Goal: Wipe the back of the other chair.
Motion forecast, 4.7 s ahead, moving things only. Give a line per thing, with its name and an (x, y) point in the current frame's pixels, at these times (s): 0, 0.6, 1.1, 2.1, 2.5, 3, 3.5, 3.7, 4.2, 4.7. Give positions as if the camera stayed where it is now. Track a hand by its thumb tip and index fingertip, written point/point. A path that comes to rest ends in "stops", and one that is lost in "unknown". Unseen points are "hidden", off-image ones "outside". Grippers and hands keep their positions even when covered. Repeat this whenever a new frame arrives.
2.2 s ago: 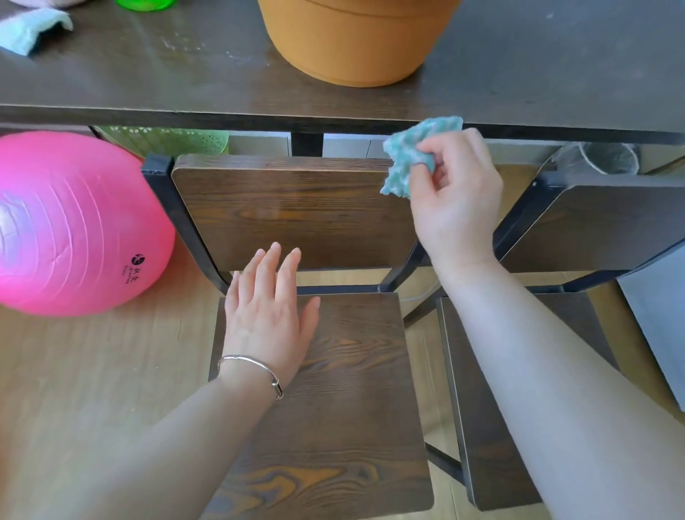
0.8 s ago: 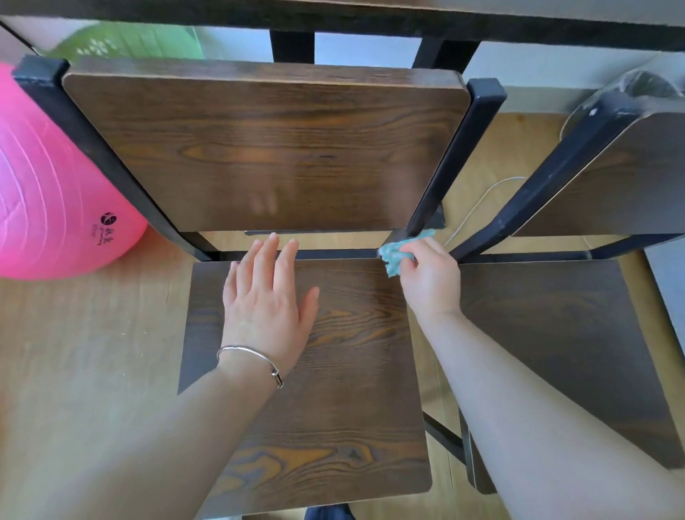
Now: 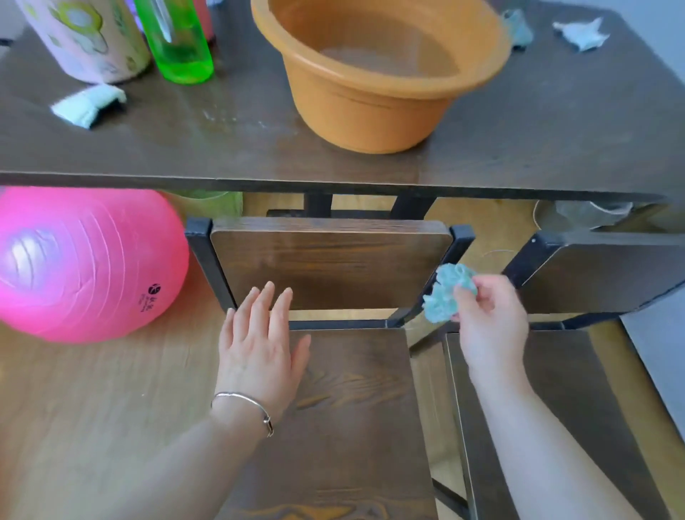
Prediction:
light teal patterned cloth: (447, 292) (341, 227) (181, 229) (448, 241) (362, 243) (178, 240) (319, 239) (439, 242) (464, 270) (343, 349)
left hand: (302, 332)/(281, 295) (230, 269)/(198, 217) (129, 295)/(87, 241) (272, 303)/(245, 257) (201, 315)/(178, 272) (91, 353)/(72, 306) (185, 344)/(168, 297) (249, 328)/(230, 282) (305, 282)/(283, 234) (272, 330)/(261, 293)
right hand: (463, 287)/(466, 281) (347, 229)/(356, 211) (190, 237)/(197, 212) (461, 230)/(466, 215) (357, 217)/(371, 211) (162, 207)/(185, 218) (312, 216)/(323, 210) (442, 217)/(447, 218) (479, 237)/(482, 241) (347, 347)/(353, 327)

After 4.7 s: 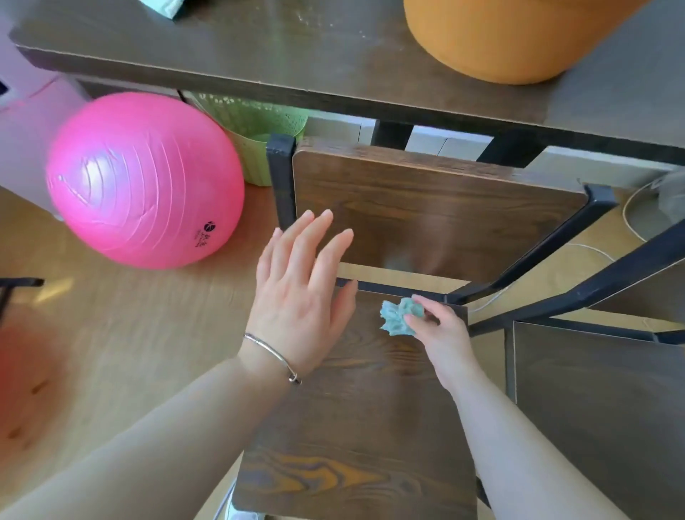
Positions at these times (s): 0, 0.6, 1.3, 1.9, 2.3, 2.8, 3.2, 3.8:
light teal patterned cloth: (401, 316) (399, 327) (416, 288) (410, 287) (345, 278) (347, 279) (311, 274) (309, 303)
left hand: (345, 277)/(339, 233) (339, 322)/(325, 286) (357, 324)/(346, 289) (360, 325)/(350, 291) (322, 321)/(308, 291) (333, 316)/(321, 287) (315, 321)/(300, 293) (298, 326)/(284, 297)
right hand: (406, 315)/(415, 295) (403, 332)/(410, 313) (429, 288)/(424, 277) (411, 285)/(424, 285) (345, 277)/(357, 276) (353, 278)/(358, 267) (317, 274)/(317, 274) (322, 301)/(324, 306)

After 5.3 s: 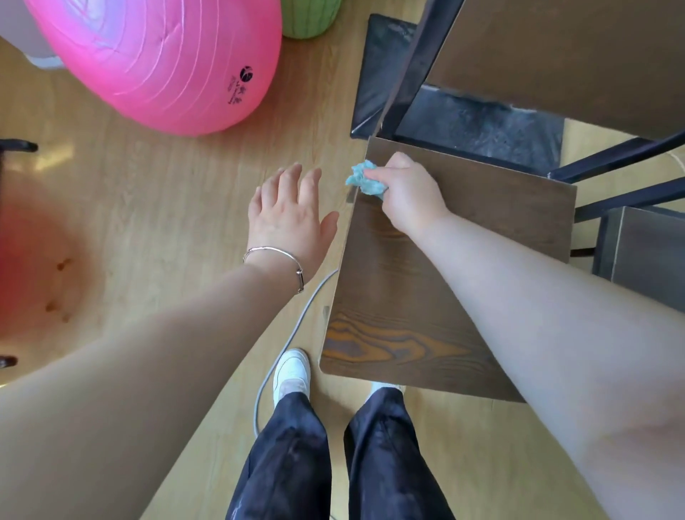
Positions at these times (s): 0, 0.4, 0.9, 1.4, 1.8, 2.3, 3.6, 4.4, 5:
light teal patterned cloth: (367, 179) (344, 342) (490, 162) (397, 313) (431, 172) (404, 300) (474, 314) (466, 360) (540, 288)
left hand: (331, 211)/(312, 170) (330, 266)/(314, 225) (385, 238)/(368, 200) (378, 276)/(360, 239) (378, 264)/(360, 227) (380, 287)/(356, 253) (478, 292)/(461, 249) (464, 281)/(448, 239) (431, 291)/(420, 248)
right hand: (379, 190)/(373, 174) (370, 359)/(346, 331) (504, 167)/(513, 151) (423, 324)/(394, 303) (442, 184)/(440, 165) (410, 303)/(402, 292) (485, 321)/(460, 307) (486, 385)/(466, 355) (549, 314)/(546, 282)

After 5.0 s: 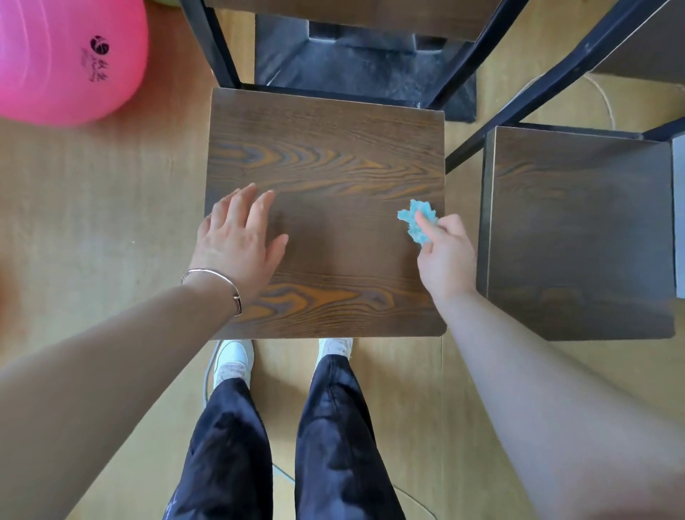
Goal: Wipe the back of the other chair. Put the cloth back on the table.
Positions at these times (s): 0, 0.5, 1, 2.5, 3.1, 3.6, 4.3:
light teal patterned cloth: (418, 221) (395, 293) (260, 298) hidden hidden hidden hidden
left hand: (282, 237)/(266, 194) (251, 255)/(245, 212) (182, 258)/(174, 212) unknown
right hand: (430, 245)/(423, 214) (405, 318)/(402, 284) (271, 327)/(259, 291) unknown

